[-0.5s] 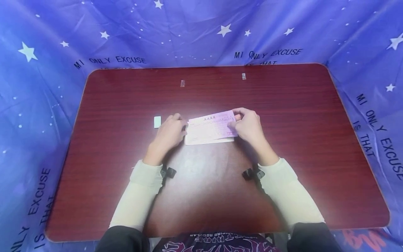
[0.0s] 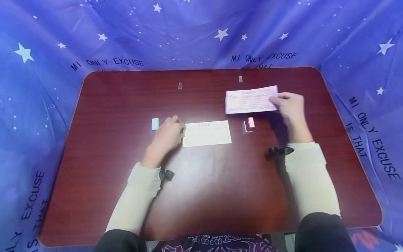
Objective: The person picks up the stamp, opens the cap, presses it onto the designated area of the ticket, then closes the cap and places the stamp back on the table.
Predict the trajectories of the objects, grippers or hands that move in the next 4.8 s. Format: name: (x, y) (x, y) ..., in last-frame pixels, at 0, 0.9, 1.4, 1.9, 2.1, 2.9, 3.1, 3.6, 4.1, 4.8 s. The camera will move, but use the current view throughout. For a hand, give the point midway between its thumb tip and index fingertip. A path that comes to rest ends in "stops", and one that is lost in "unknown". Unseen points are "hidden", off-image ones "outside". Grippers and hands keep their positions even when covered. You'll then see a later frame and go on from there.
red and light blue stamp: (249, 125) (249, 125) (249, 125) (249, 125) (249, 125) (247, 124) (246, 124) (234, 122) (226, 136) (224, 138)
pink paper ticket: (252, 100) (278, 103) stops
right hand: (274, 98) (299, 98) (301, 101) (302, 95) (284, 96) (251, 125) (252, 123) (239, 119) (228, 137) (225, 138)

